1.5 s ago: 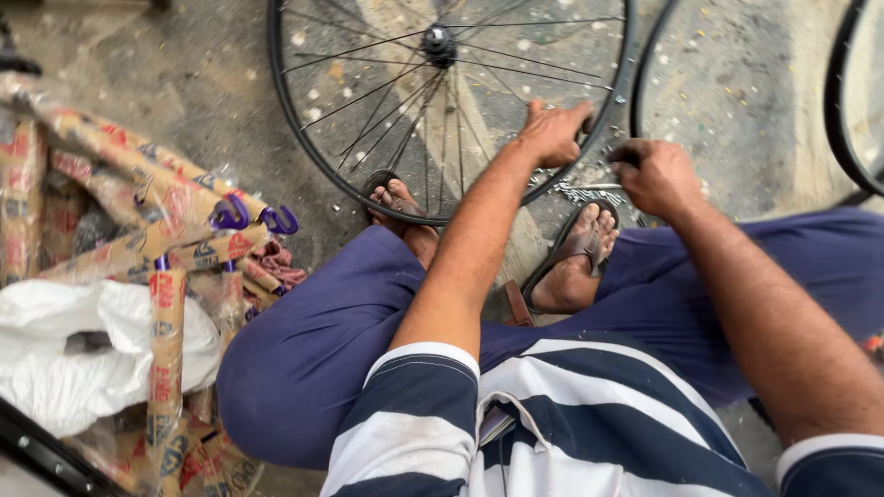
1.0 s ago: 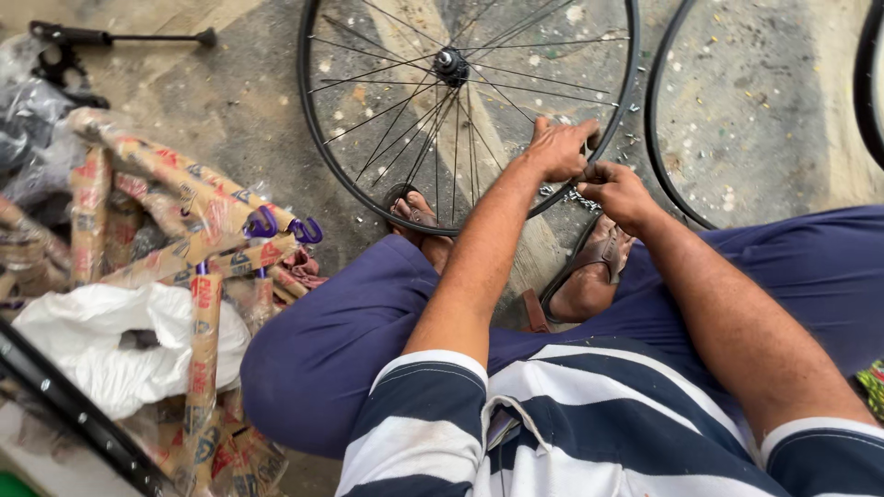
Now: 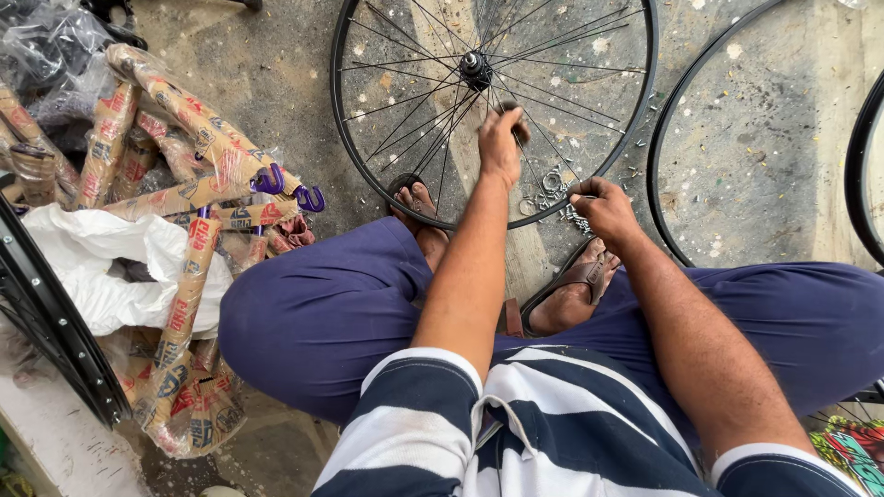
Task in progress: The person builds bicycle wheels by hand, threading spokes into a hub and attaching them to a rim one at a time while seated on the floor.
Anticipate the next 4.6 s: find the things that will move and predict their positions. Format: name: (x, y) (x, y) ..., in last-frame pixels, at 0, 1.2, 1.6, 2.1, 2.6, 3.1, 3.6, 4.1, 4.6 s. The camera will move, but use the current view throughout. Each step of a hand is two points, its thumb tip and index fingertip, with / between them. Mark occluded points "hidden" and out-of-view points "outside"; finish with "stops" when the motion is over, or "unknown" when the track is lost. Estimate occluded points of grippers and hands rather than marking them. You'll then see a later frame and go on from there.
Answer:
black spoked bicycle wheel: (477, 70) (486, 69) (490, 95) (497, 118) (497, 123) (493, 121) (488, 117) (485, 113) (491, 82)
left hand: (518, 103)/(522, 100) (562, 197)/(549, 195) (601, 170)/(593, 171) (614, 166)/(600, 168) (609, 168)/(594, 168) (606, 173)/(592, 180) (586, 179)/(610, 153) (586, 185)/(608, 172) (595, 187)/(610, 172)
right hand: (571, 198)/(570, 193) (591, 178)/(590, 174) (613, 193)/(608, 186) (607, 185)/(624, 176) (604, 189)/(624, 182) (603, 189)/(607, 181) (595, 187)/(603, 184) (626, 194)/(627, 186) (617, 194)/(621, 185)

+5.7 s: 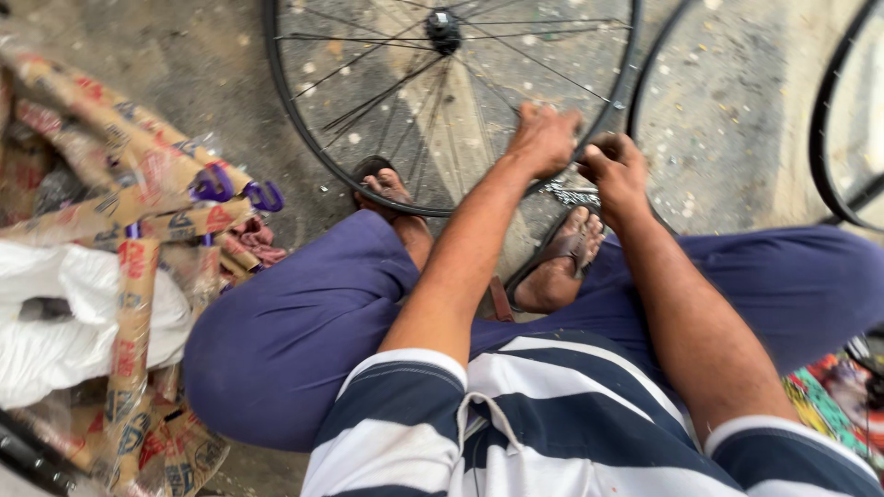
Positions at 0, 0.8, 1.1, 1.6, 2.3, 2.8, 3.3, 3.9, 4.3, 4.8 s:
black spoked bicycle wheel: (443, 32) (455, 75) (454, 84) (461, 99) (460, 95) (453, 71) (444, 30) stops
left hand: (573, 133)/(574, 121) (535, 168)/(528, 163) (564, 158)/(551, 147) (579, 154)/(561, 139) (573, 155)/(562, 142) (574, 155)/(553, 137) (568, 145)/(571, 121) (559, 160)/(564, 134) stops
right hand: (587, 147)/(590, 142) (599, 149)/(602, 146) (574, 195)/(575, 188) (581, 177)/(602, 168) (584, 178)/(597, 174) (574, 170)/(581, 167) (562, 162)/(565, 153) (554, 165)/(558, 157) stops

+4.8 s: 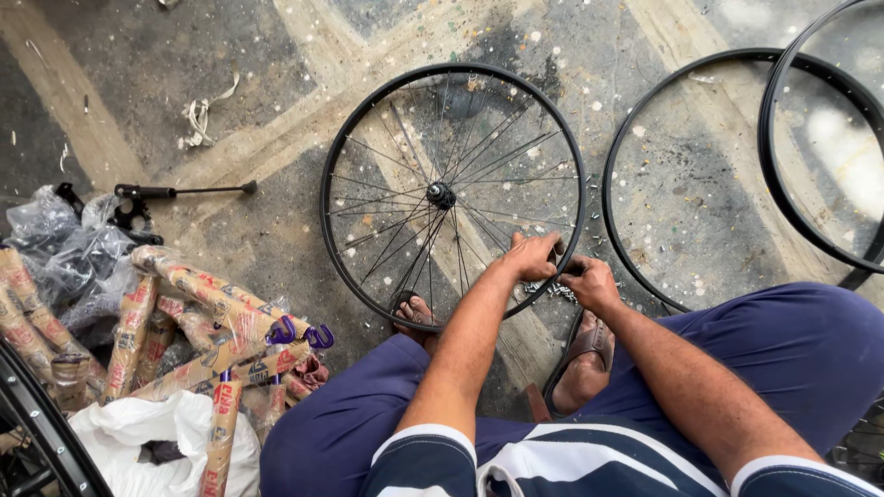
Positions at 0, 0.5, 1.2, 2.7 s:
black spoked bicycle wheel: (442, 196) (442, 195) (441, 195) (407, 225)
left hand: (557, 271)/(560, 248) (555, 273)/(559, 255) (552, 267)/(550, 256) (374, 134)/(321, 93)
right hand: (560, 279)/(563, 271) (558, 281)/(561, 272) (560, 274)/(553, 266) (475, 255)/(482, 219)

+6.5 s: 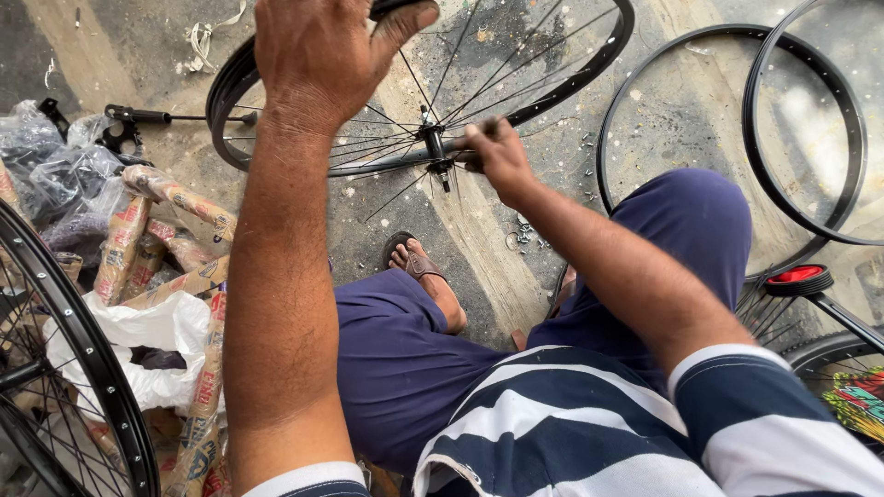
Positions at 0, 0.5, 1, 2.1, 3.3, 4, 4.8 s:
black spoked bicycle wheel: (431, 124) (433, 127) (442, 103) (521, 87) (457, 105) stops
right hand: (472, 125)/(476, 131) (451, 186)/(459, 120) (466, 154)/(461, 144) (524, 134)/(537, 123) (500, 207)/(500, 198) (466, 114)/(469, 109) (463, 118)/(463, 127)

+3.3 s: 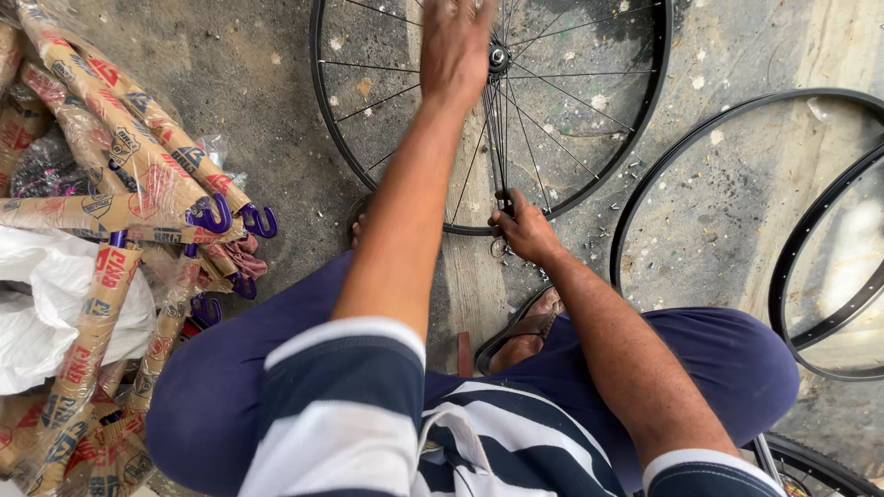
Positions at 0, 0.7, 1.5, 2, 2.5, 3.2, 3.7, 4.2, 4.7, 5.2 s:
right hand: (495, 214)/(500, 198) (502, 92)/(510, 86) (497, 95)/(493, 104) (486, 99)/(490, 100) (483, 105)/(494, 107) (505, 116)/(514, 107) (485, 122)/(488, 121) (468, 141)/(475, 135) (494, 135)/(501, 138) (511, 166)/(511, 167)

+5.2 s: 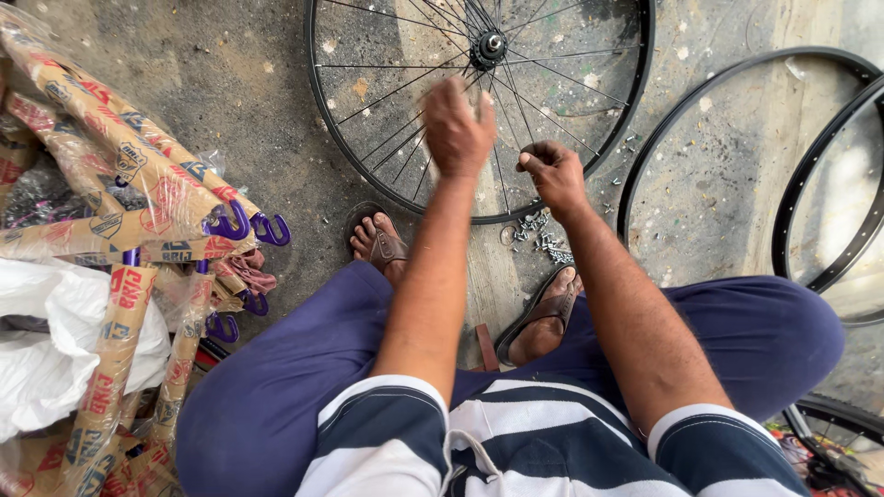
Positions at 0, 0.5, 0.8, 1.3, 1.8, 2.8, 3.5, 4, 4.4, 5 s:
black spoked bicycle wheel: (488, 50) (481, 80) (484, 129) (485, 138) (483, 139) (484, 65) (448, 28) (440, 43) (451, 37) (450, 61)
left hand: (485, 91)/(461, 81) (525, 134)/(509, 134) (531, 137)/(505, 129) (533, 140)/(501, 132) unknown
right hand: (518, 149)/(517, 150) (557, 192)/(566, 186) (579, 178)/(582, 175) (581, 179)/(586, 178) (579, 178)/(584, 178) (533, 240)/(534, 216) (540, 233)/(530, 220) (546, 219)/(544, 211) (568, 191)/(566, 192) (571, 210)/(568, 207)

